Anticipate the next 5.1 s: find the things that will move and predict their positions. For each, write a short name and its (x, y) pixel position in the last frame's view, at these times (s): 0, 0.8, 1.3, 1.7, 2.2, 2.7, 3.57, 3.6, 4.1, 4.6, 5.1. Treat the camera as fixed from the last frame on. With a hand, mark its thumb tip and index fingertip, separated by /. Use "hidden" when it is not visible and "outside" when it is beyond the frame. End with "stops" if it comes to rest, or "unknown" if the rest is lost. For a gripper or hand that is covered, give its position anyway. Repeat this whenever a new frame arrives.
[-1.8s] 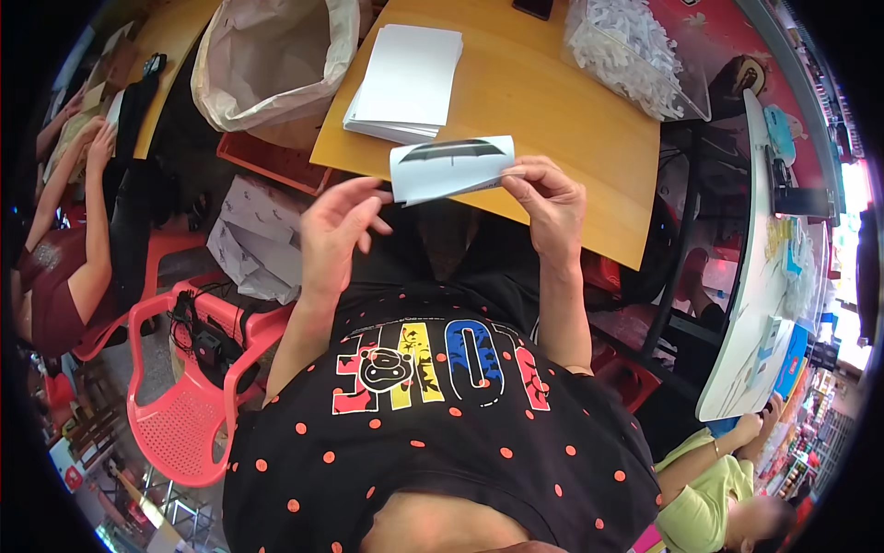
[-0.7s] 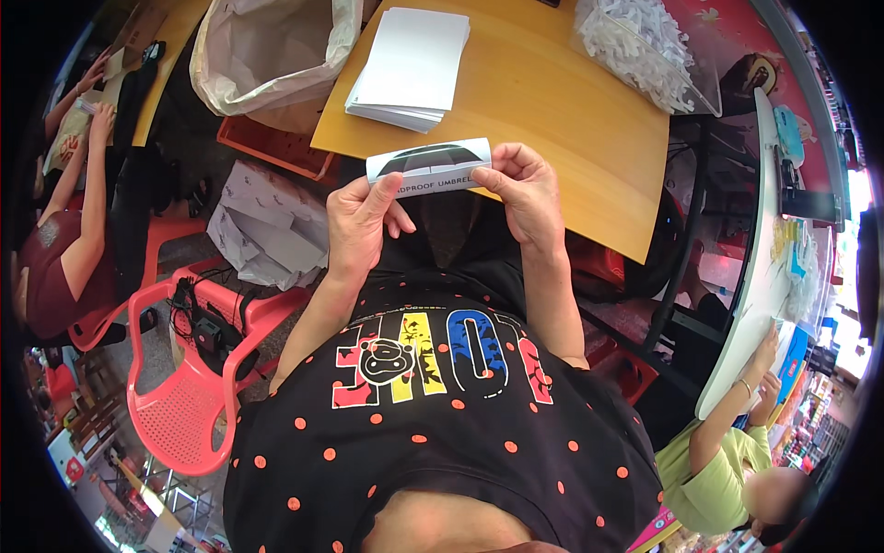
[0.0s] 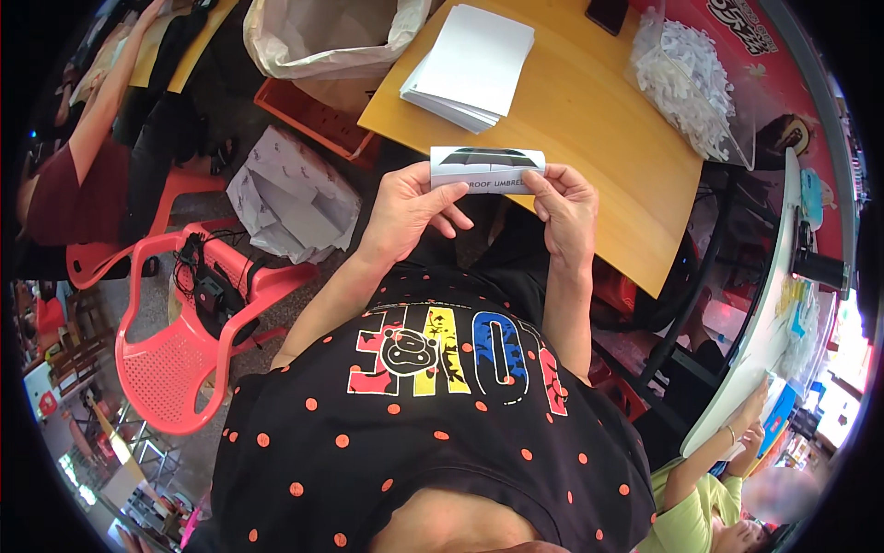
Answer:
umbrella-printed paper sleeve: (488, 169) (470, 158) (481, 165) (486, 151) (482, 155) (480, 154) (477, 172) (476, 173) (487, 169) (490, 167) (485, 141)
white adhesive backing strip: hidden hidden hidden hidden hidden hidden (493, 194) (493, 195) (484, 245) hidden hidden
left hand: (459, 181)/(467, 181) (442, 172)/(455, 165) (466, 191)/(464, 186) (472, 180)/(467, 176) (470, 186)/(461, 182) (468, 184)/(457, 179) (448, 201)/(453, 186) (448, 201)/(453, 186) (454, 201)/(460, 189) (449, 172)/(464, 167) (442, 139)/(461, 140)
right hand: (530, 174)/(530, 171) (528, 187)/(539, 166) (527, 198)/(531, 192) (528, 187)/(528, 175) (523, 186)/(525, 174) (523, 180)/(527, 171) (522, 195)/(520, 197) (521, 194)/(519, 198) (512, 300)/(518, 296) (736, 96)/(743, 94) (551, 171)/(558, 167)

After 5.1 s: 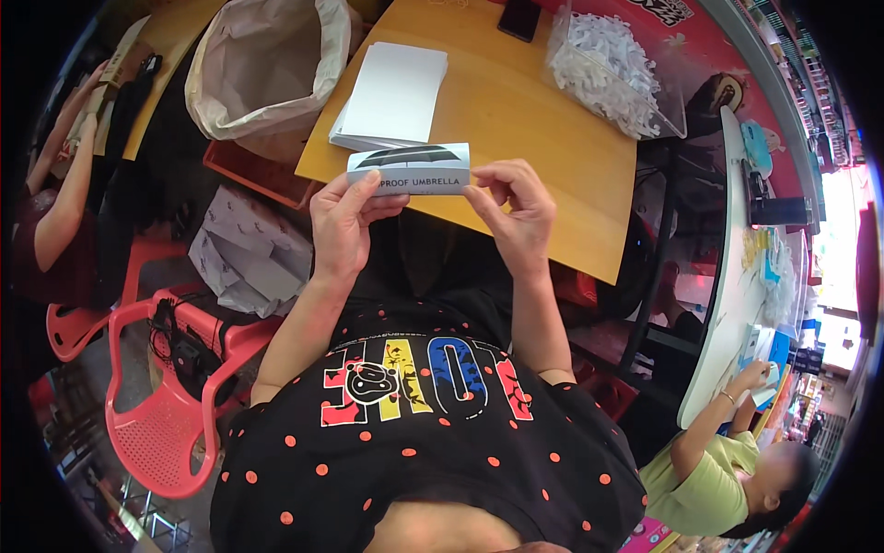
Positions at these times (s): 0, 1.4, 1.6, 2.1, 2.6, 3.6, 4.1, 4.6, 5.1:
umbrella-printed paper sleeve: (409, 169) (426, 186) (433, 182) (441, 177) (431, 180) hidden hidden hidden hidden
umbrella-printed paper sleeve: (395, 91) (395, 91) (395, 91) (395, 91) (395, 91) (396, 91) (376, 117) (379, 201) (400, 175)
left hand: (369, 174)/(387, 172) (428, 198)/(423, 191) (431, 192)/(426, 184) (401, 175)/(413, 180) (383, 171)/(400, 181) (288, 183)/(287, 169) (312, 172)/(344, 169) (337, 201)/(347, 182) (321, 199)/(330, 178)
right hand: (473, 184)/(479, 179) (457, 190)/(456, 180) (461, 186)/(460, 180) (453, 184)/(462, 174) (473, 181)/(458, 186) (416, 144)/(414, 133) (424, 156)/(413, 138) (446, 210)/(438, 205) (449, 175)/(444, 171)

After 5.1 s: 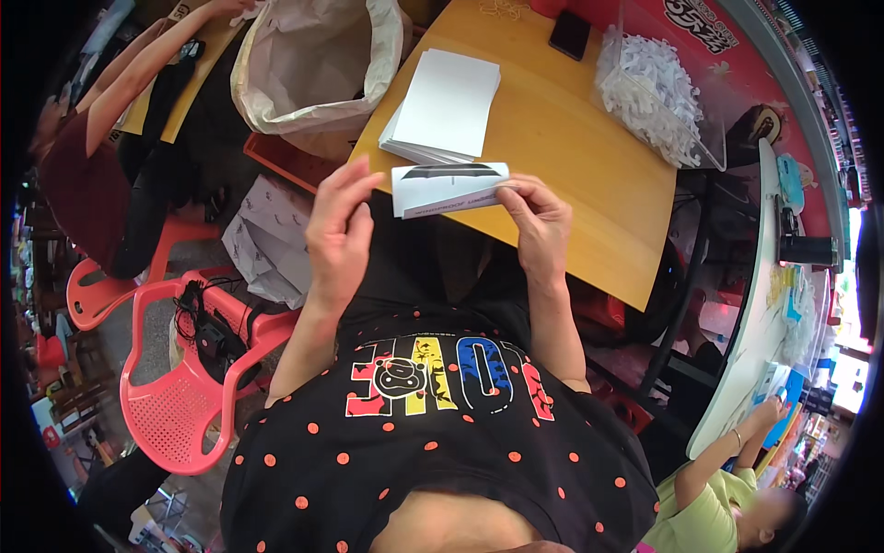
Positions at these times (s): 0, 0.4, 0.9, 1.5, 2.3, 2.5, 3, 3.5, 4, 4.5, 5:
umbrella-printed paper sleeve: (449, 188) (454, 196) (453, 191) (447, 193) (446, 199) (446, 200) (450, 195) (450, 190) (451, 191) (450, 197) (450, 207)
left hand: (370, 207)/(381, 188) (410, 222)/(427, 213) (421, 208)/(428, 201) (414, 205)/(423, 200) (414, 202)/(423, 201) (413, 200)/(422, 198) (418, 194)/(431, 196) (425, 205)/(432, 197) (435, 217)/(428, 214) (435, 222)/(428, 214) (431, 233)/(422, 226)
right hand: (498, 194)/(494, 190) (503, 196)/(505, 193) (498, 197)/(508, 198) (490, 197)/(492, 187) (487, 207)/(492, 204) (486, 206)/(492, 206) (488, 206)/(493, 200) (495, 216)/(498, 211) (493, 213)/(496, 208) (503, 212)/(504, 210) (494, 225)/(490, 224)

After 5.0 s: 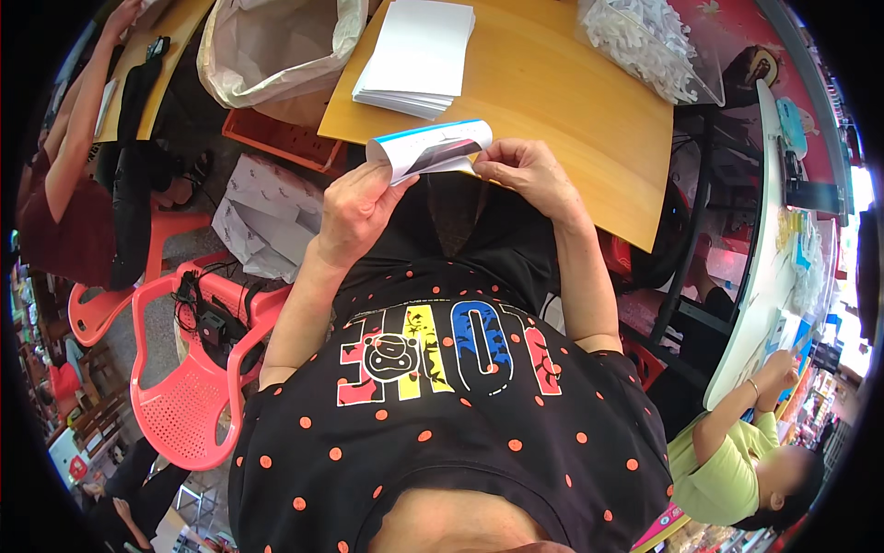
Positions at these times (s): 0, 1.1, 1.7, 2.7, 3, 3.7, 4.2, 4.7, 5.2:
umbrella-printed paper sleeve: (430, 149) (427, 147) (430, 122) (425, 111) (426, 112) (427, 119) (430, 124) (366, 99) hidden
white adhesive backing strip: (454, 166) (450, 162) outside hidden hidden hidden hidden hidden hidden
left hand: (412, 178)/(401, 172) (409, 178)/(402, 167) (388, 135)/(406, 132) (383, 118)/(406, 114) (387, 119)/(409, 115) (426, 124)/(417, 116) (391, 131)/(394, 133) (311, 109)/(320, 117) (289, 127)/(294, 119)
right hand: (481, 165)/(477, 165) (475, 159)/(475, 161) (690, 7)/(688, 1) (485, 107)/(491, 108) (474, 111)/(475, 99) (452, 126)/(449, 113) (472, 124)/(459, 131) (504, 117)/(484, 124) (449, 96)/(452, 63)

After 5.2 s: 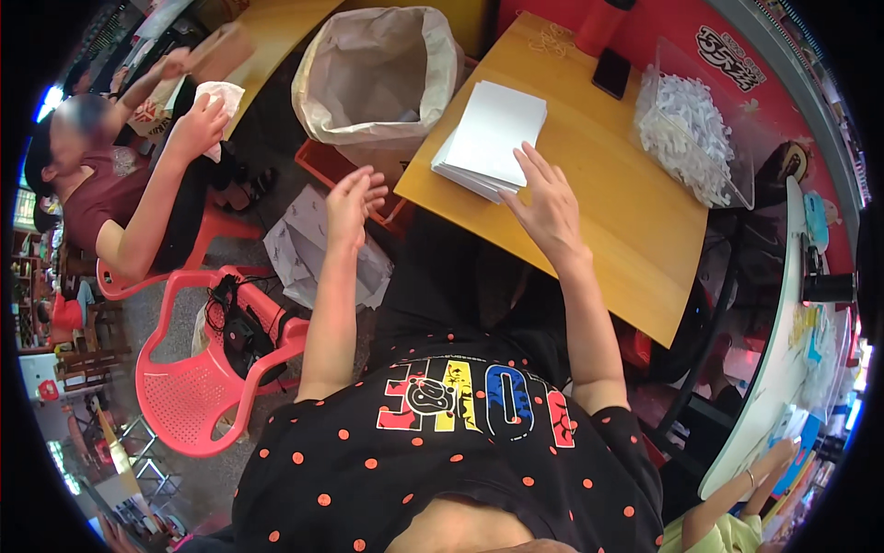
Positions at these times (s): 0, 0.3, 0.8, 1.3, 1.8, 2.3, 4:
umbrella-printed paper sleeve: (497, 133) (494, 130) (463, 205) (478, 241) (485, 238) (487, 229) (478, 235)
left hand: (367, 177)/(372, 170) (393, 232)/(400, 228) (409, 185)/(447, 187) (458, 258)/(476, 246) (438, 249)/(448, 242) (454, 246)/(462, 238) (442, 229)/(462, 232)
right hand: (516, 185)/(524, 156) (518, 189)/(512, 180) (514, 238)/(503, 225) (533, 238)/(525, 241) (530, 239)/(530, 233) (529, 235)/(536, 235) (515, 239)/(512, 236)

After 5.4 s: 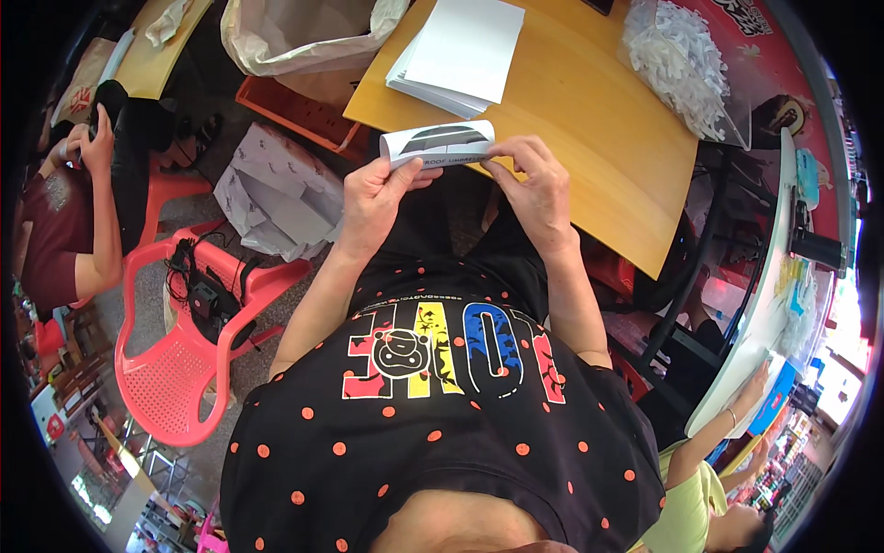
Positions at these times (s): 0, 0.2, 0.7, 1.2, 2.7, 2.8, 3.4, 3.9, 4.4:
umbrella-printed paper sleeve: (438, 144) (444, 144) (447, 143) (449, 146) (451, 153) (455, 153) stops
left hand: (417, 160)/(429, 151) (426, 166)/(429, 159) (428, 172)/(431, 154) (433, 177)/(437, 156) (435, 184)/(438, 166) stops
right hand: (494, 165)/(497, 148) (501, 169)/(501, 163) (503, 163)/(505, 158) (502, 167)/(507, 163) (518, 165)/(514, 168) (517, 160)/(512, 160) (497, 172)/(498, 177) (510, 176)/(510, 183) (493, 191)/(497, 190)

